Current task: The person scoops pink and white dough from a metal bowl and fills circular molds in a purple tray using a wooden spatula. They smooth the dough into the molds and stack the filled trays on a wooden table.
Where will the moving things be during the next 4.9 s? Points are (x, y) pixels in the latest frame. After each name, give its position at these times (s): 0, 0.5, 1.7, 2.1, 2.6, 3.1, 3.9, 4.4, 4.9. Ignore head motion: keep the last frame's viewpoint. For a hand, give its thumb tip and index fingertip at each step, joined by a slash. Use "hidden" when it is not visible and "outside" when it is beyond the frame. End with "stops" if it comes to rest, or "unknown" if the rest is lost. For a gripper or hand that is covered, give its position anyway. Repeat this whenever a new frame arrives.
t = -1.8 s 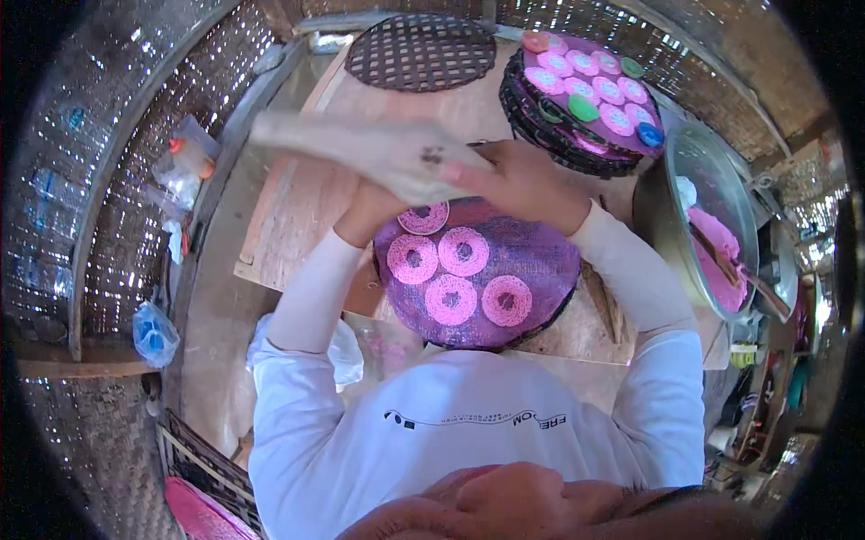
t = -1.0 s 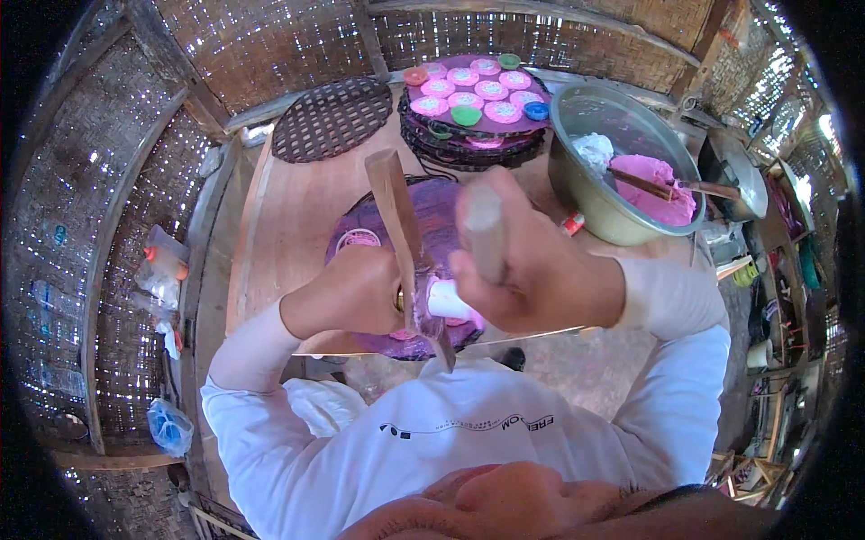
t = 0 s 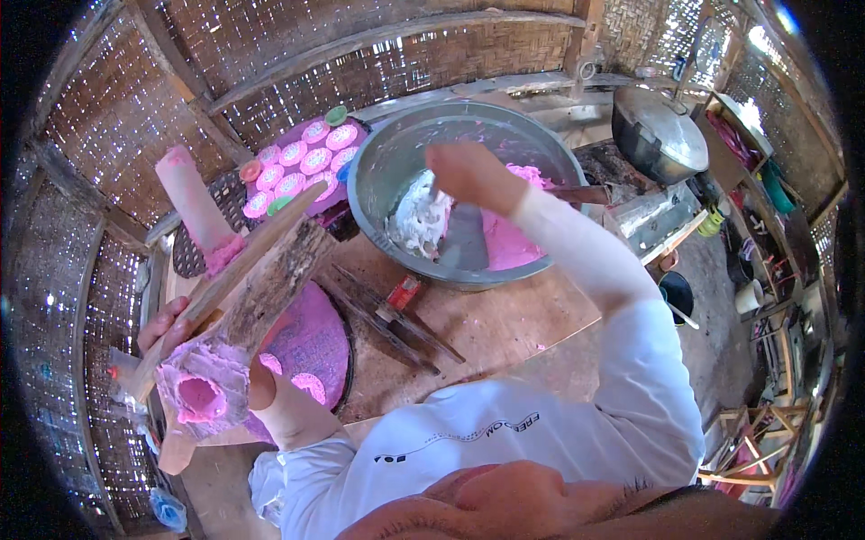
wooden press plunger with white piston: (232, 263) (197, 270) (214, 259) (213, 261) (259, 231) (249, 230) (224, 224) (240, 367) (244, 330)
wooden press barrel with brass nozzle: (205, 385) (184, 379) (207, 337) (209, 330) (313, 264) (302, 269) (240, 241) (144, 349) (201, 362)
spatula coated in pink dough: (574, 194) (555, 193) (491, 147) (487, 178) (429, 230) (339, 300) (417, 277) (546, 237) (546, 237)
brown wooden spatula for white dough: (435, 189) (412, 153) stops
left hand: (205, 326)/(173, 326) (171, 322)/(154, 313) (197, 299)/(183, 290) (221, 284)/(190, 277) (295, 236)/(283, 239) (292, 260)/(276, 244) (256, 237)/(233, 226) (169, 369)/(163, 340) (220, 362)/(202, 347)
right hand: (437, 169)/(439, 166) (552, 193)/(556, 195) (491, 165)/(496, 162) (489, 197)/(496, 193) (492, 221)/(489, 217) (369, 312)/(340, 287) (453, 291)/(445, 273) (285, 329)/(240, 341) (236, 324)/(233, 308)

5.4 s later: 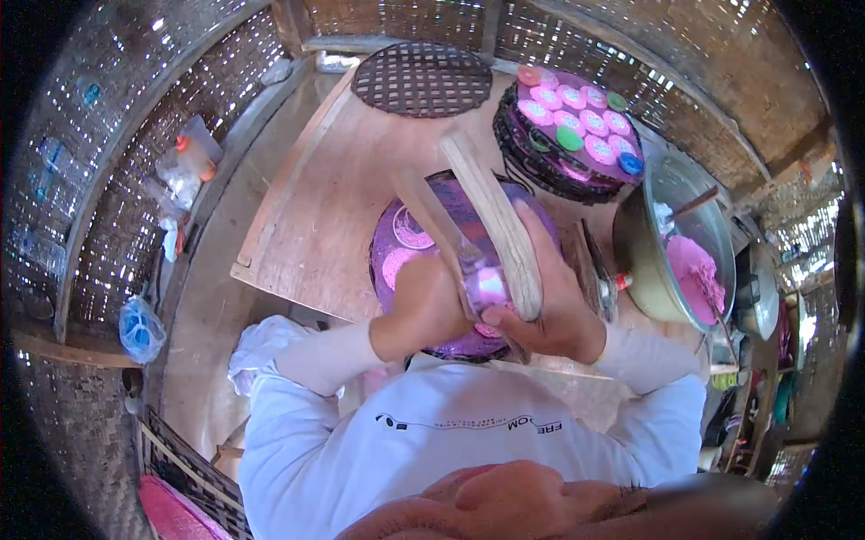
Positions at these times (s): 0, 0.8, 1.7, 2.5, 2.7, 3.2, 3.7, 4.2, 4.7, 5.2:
wooden press plunger with white piston: (503, 236) (448, 155) (418, 193) (390, 140) (330, 176) (296, 192) (286, 193) (272, 200) (326, 209) (598, 258)
wooden press barrel with brass nozzle: (473, 277) (426, 181) (406, 217) (374, 182) (329, 219) (316, 225) (310, 223) (294, 230) (341, 249) (563, 268)
white ring mold: (415, 225) (415, 225) (415, 225) (415, 225) (415, 225) (416, 229) (418, 228) (498, 224) (529, 282) (443, 300)
left hand: (484, 309)/(485, 268) (312, 105)/(356, 80) (315, 150)/(325, 162) (404, 183)/(392, 155) (364, 205)/(345, 182) (329, 214)/(317, 200) (331, 222)/(319, 208) (320, 229)/(310, 219) (370, 255)/(362, 237) (541, 315)/(533, 289)
right hand: (488, 319)/(522, 212) (491, 163)/(479, 195) (456, 194)/(473, 232) (450, 180)/(430, 173) (423, 220)/(415, 203) (424, 232)/(419, 213) (428, 252)/(419, 190) (503, 249)/(505, 186) (532, 308)/(546, 249) (580, 343)/(572, 323)

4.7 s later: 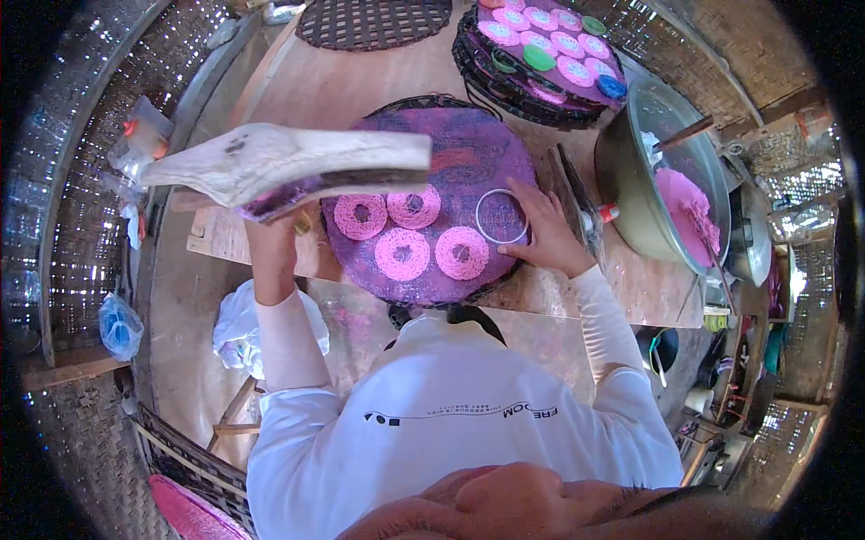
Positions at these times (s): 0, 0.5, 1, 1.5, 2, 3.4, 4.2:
wooden press plunger with white piston: (257, 159) (578, 185) (617, 189) (572, 182) (428, 183) (400, 200) (407, 178)
wooden press barrel with brass nozzle: (277, 200) (536, 198) (585, 188) (540, 184) (382, 212) (387, 228) (390, 220)
white ring mold: (501, 216) (407, 241) stops
round purple mesh tray: (430, 202) (430, 202) (431, 201) (414, 199) (412, 190) stops
left hand: (310, 201)/(299, 183) (513, 253)/(500, 223) (495, 284)/(490, 268) (367, 296)/(371, 283) (173, 150)/(240, 61) (269, 190)/(278, 208) (425, 234)/(404, 171)
right hand: (505, 245)/(517, 178) (561, 285)/(552, 261) (597, 262)/(591, 243) (567, 257)/(560, 238) (489, 244)/(455, 216) (448, 213)/(488, 201) (458, 190)/(476, 226)

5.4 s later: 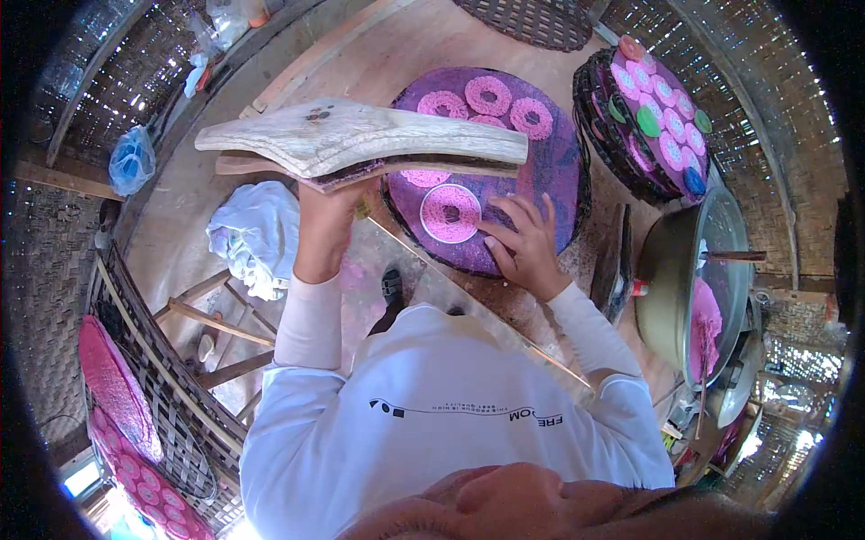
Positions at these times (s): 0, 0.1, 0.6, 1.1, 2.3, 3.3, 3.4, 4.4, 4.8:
wooden press plunger with white piston: (327, 135) (331, 132) (325, 131) (315, 133) (432, 173) (747, 422) (748, 400) (682, 169) (651, 153)
wooden press barrel with brass nozzle: (338, 178) (341, 175) (336, 172) (329, 171) hidden (622, 292) (632, 305) (626, 216) (600, 214)
white ring mold: (450, 213) (450, 213) (452, 213) (452, 214) (499, 188) stops
spatula coated in pink dough: (703, 378) (703, 378) (703, 378) (703, 378) (703, 378) hidden hidden (734, 359) (721, 283)
left hand: (377, 174)/(366, 150) (379, 173)/(368, 150) (374, 168)/(359, 140) (362, 165)/(350, 146) (459, 205)/(465, 161) (614, 321)/(632, 289) (632, 333)/(649, 301) (661, 172)/(665, 111) (632, 168)/(613, 104)
right hand: (492, 240)/(485, 225) (491, 241)/(484, 226) (469, 241)/(473, 179) (469, 239)/(479, 170) (566, 168)/(563, 128) (785, 431)/(786, 429) (784, 416)/(785, 414) (725, 341)/(725, 343) (710, 279)/(712, 282)

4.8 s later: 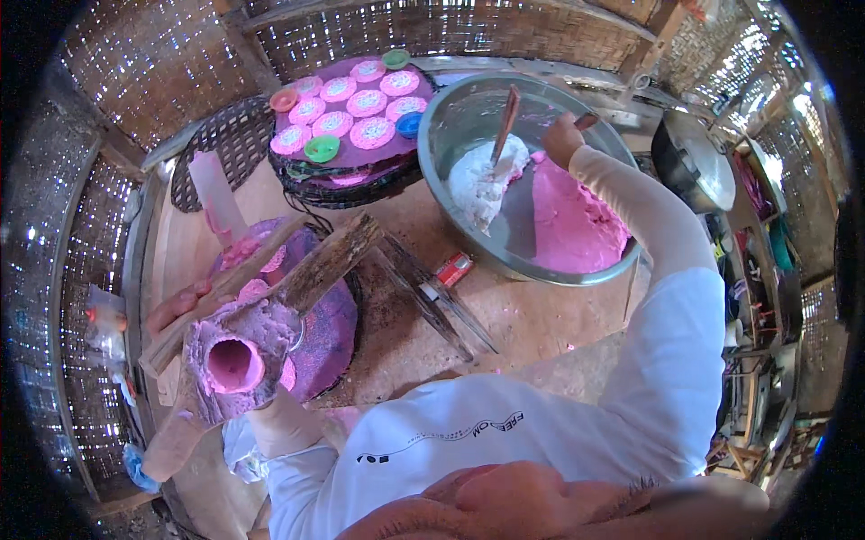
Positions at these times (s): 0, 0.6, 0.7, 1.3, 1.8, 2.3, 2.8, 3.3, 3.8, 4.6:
wooden press plunger with white piston: (241, 259) (247, 251) (250, 250) (300, 207) (218, 210) (232, 192) (322, 317) (377, 310) (221, 368) (261, 263)
wooden press barrel with brass nozzle: (239, 358) (247, 330) (248, 324) (368, 260) (279, 211) (289, 197) (164, 307) (189, 294) (229, 377) (215, 316)
spatula coated in pink dough: (562, 138) (550, 191) (573, 199) (484, 264) (446, 270) (437, 304) (620, 250) stops
left hand: (216, 318)/(179, 298) (227, 292)/(206, 272) (223, 291)/(209, 272) (366, 247)/(338, 230) (286, 214)/(267, 198) (278, 198)/(259, 181) (199, 321)/(198, 282) (221, 293)/(213, 280) (246, 387)/(232, 361) (122, 291)/(143, 229)
right hand: (553, 146)/(558, 146) (545, 206)/(550, 203) (562, 218)/(566, 213) (508, 283)/(499, 255) (489, 302)/(481, 275) (475, 317)/(468, 292) (504, 271)/(485, 249) (382, 292)/(333, 266) (230, 419)/(199, 302) (279, 287)/(288, 308)

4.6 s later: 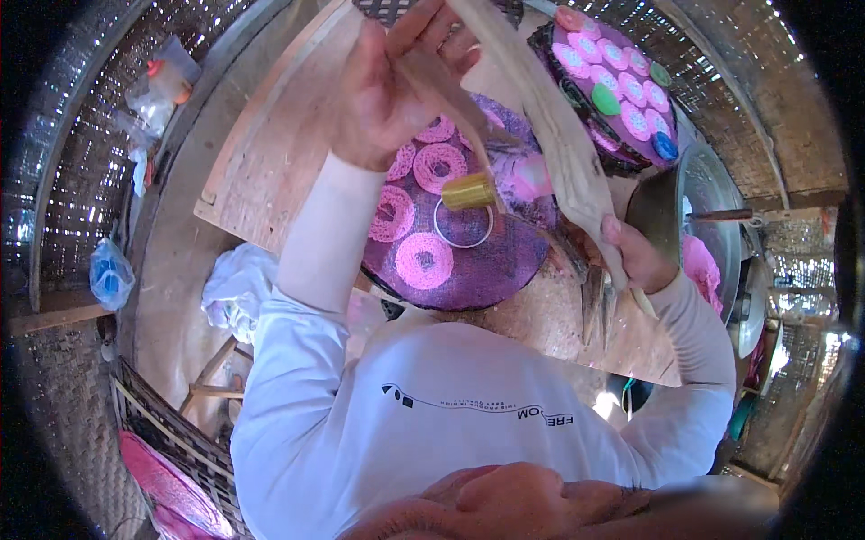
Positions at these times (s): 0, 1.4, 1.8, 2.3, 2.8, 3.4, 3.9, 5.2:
wooden press plunger with white piston: (574, 169) (500, 186) (492, 202) (505, 124) (370, 108) (375, 107) (361, 110) (524, 154)
wooden press barrel with brass nozzle: (511, 182) (470, 205) (465, 221) (463, 153) (362, 157) (372, 156) (365, 151) (500, 168)
white ring mold: (464, 220) (464, 220) (464, 220) (464, 220) (464, 220) (465, 220) (472, 215) (495, 180)
left hand: (392, 31)/outside (377, 97)/(387, 117) (366, 112)/(388, 123) (498, 173)/(496, 127) (411, 155)/(393, 129) (414, 155)/(400, 129) (406, 152)/(386, 124) (424, 45)/(419, 76)
right hand: (602, 216)/(551, 223) (532, 208)/(553, 241) (526, 217)/(545, 251) (544, 211)/(523, 196) (484, 253)/(492, 211) (473, 255)/(491, 197) (474, 245)/(490, 174) (546, 178)/(552, 211)

